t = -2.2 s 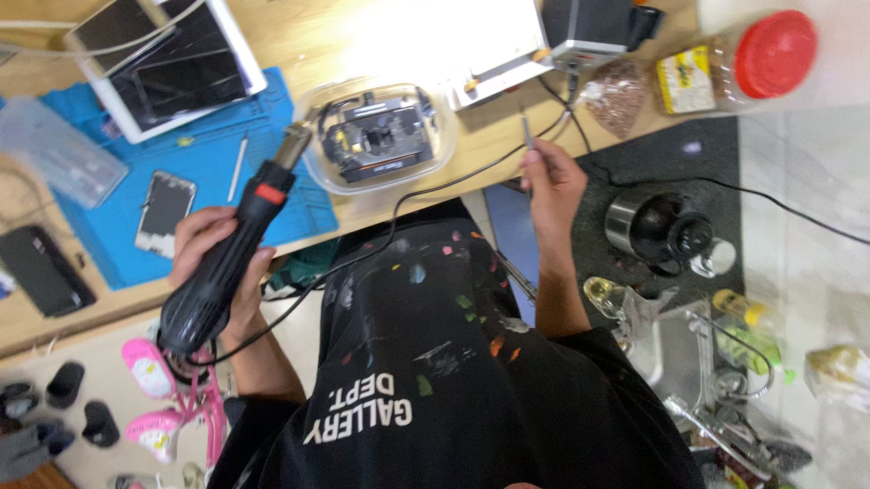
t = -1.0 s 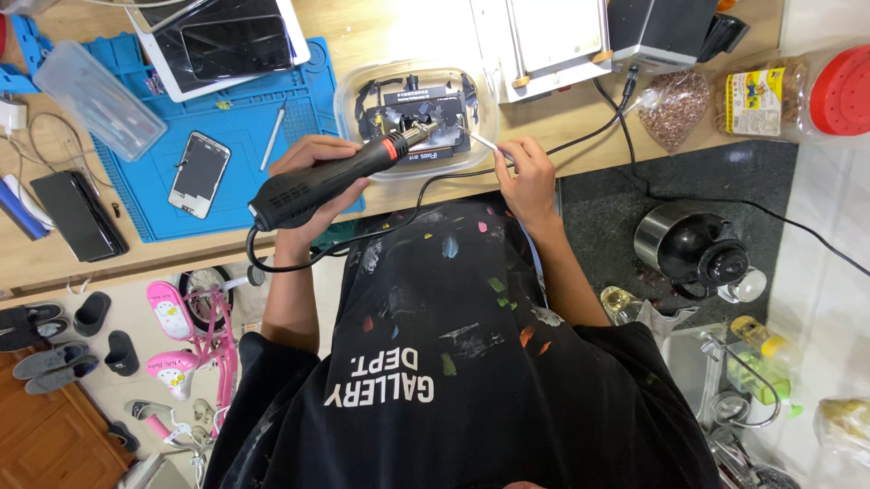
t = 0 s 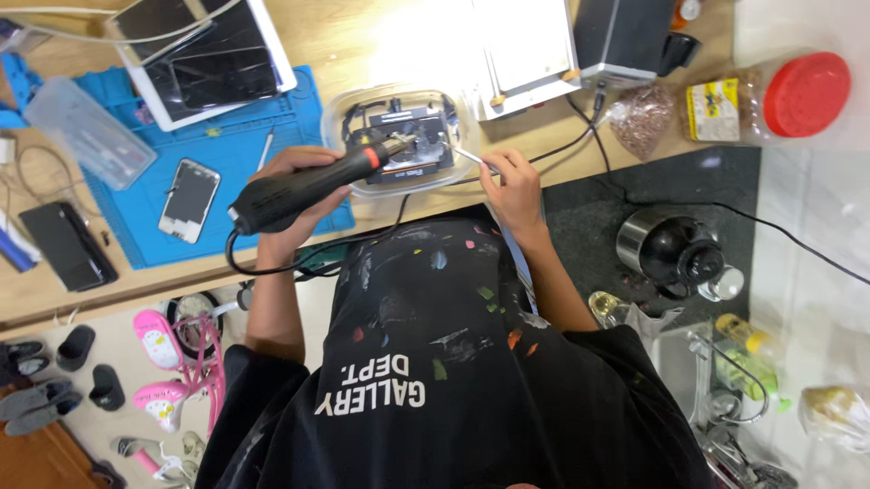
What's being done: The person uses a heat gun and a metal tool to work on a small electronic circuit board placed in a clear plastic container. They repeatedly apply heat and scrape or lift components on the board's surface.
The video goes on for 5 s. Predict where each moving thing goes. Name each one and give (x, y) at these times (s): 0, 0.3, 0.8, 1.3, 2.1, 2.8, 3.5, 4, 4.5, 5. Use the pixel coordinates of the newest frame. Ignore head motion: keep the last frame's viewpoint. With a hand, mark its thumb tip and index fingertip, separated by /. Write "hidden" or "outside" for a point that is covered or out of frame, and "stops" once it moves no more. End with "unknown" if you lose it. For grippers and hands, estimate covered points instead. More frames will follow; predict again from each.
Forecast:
black heat gun: (313, 183) (321, 174) (338, 164) (332, 166) (324, 167) (326, 168) (332, 166) (329, 167) stops
thin metal scraping tool: (470, 156) (468, 158) (466, 157) (466, 153) (470, 153) (463, 153) (456, 154) stops
left hand: (350, 186)/(331, 161) (362, 177)/(344, 151) (373, 171)/(359, 145) (368, 174)/(354, 148) (360, 169)/(341, 145) (363, 170)/(344, 147) (364, 171)/(348, 148) (363, 171)/(346, 147) stops
right hand: (482, 165)/(484, 158) (478, 166)/(479, 159) (475, 168)/(477, 158) (475, 165)/(477, 154) (474, 158)/(478, 153) (472, 159)/(474, 156) (464, 164)/(467, 156) stops

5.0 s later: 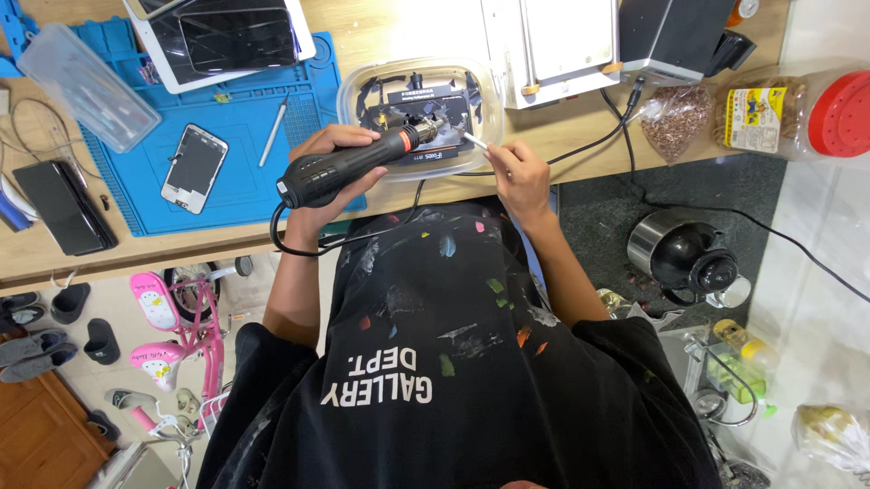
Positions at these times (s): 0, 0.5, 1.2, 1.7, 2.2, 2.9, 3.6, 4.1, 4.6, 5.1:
right hand: (487, 154)/(490, 147) (491, 150)/(493, 139) (490, 128)/(491, 121) (491, 134)/(490, 125) (482, 157)/(484, 150) (480, 158)/(482, 149) (482, 145)/(484, 137) (484, 141)/(482, 132) stops

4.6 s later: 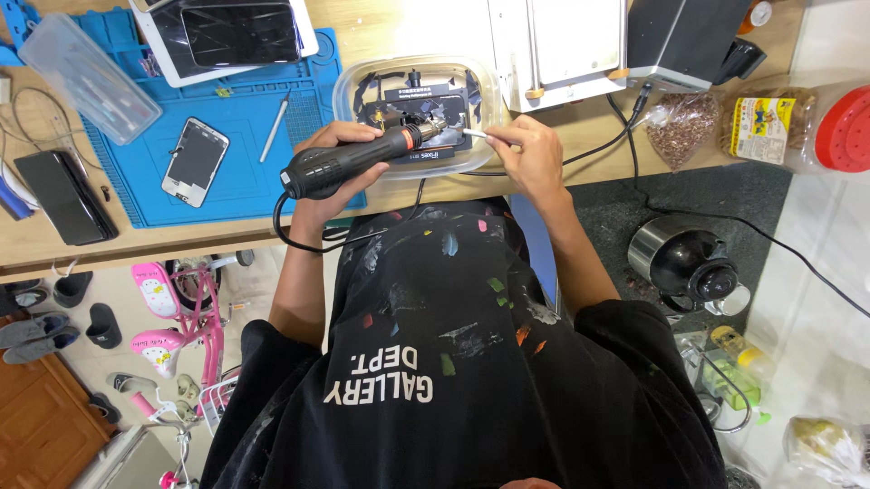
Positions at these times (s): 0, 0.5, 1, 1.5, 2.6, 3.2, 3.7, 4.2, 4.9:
black heat gun: (352, 160) (352, 159) (352, 159) (347, 159) (350, 161) (352, 159) (361, 152) stops
left hand: (387, 165)/(371, 140) (387, 163)/(372, 138) (388, 165)/(371, 140) (384, 164)/(367, 139) (387, 165)/(370, 142) (387, 163)/(371, 140) (394, 158)/(380, 132) stops
right hand: (488, 139)/(488, 128) (488, 139)/(489, 127) (487, 136)/(486, 128) (489, 141)/(488, 131) (478, 157)/(479, 144) (480, 163)/(479, 146) (475, 164)/(482, 144) (473, 163)/(479, 164) (473, 162)/(477, 160)

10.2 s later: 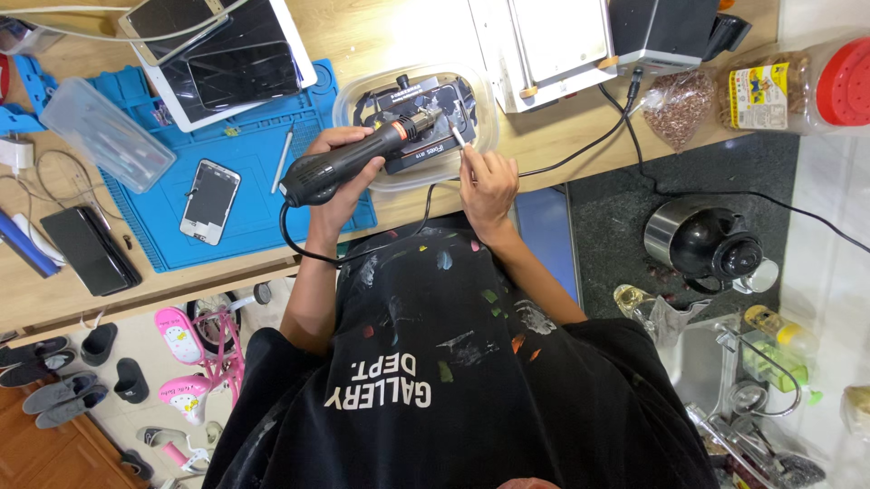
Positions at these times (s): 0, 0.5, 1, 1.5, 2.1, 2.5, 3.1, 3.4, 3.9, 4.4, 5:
thin metal scraping tool: (461, 141) (460, 140) (466, 149) (464, 147) (463, 142) (465, 147) stops
right hand: (461, 154)/(465, 146) (461, 154)/(466, 146) (467, 162)/(470, 153) (464, 158)/(469, 150) (465, 157)/(467, 147) (465, 156)/(470, 149) (471, 168)/(475, 158) (472, 165)/(475, 157) (466, 167)/(470, 159) (469, 161)/(472, 156) (470, 160)/(473, 156)

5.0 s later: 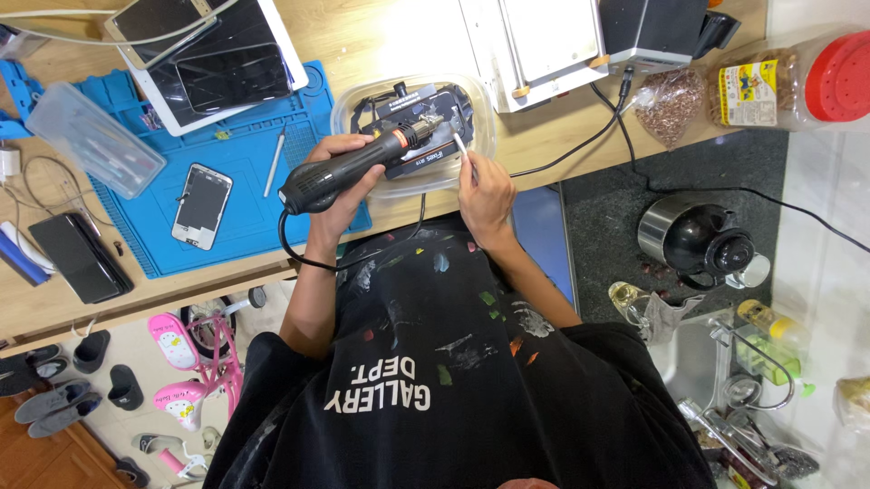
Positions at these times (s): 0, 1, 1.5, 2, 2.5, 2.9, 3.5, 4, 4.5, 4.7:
thin metal scraping tool: (462, 149) (464, 142) (470, 145) (476, 139) (473, 135) (475, 129) (477, 123) (474, 126) (469, 119) (468, 116)
right hand: (465, 159)/(468, 155) (464, 150)/(469, 143) (473, 156)/(474, 146) (482, 148)/(483, 136) (480, 145)/(481, 133) (480, 138)/(485, 129) (483, 127)/(483, 118) (480, 131)/(482, 123) (478, 129)/(480, 121) (479, 124)/(479, 115)

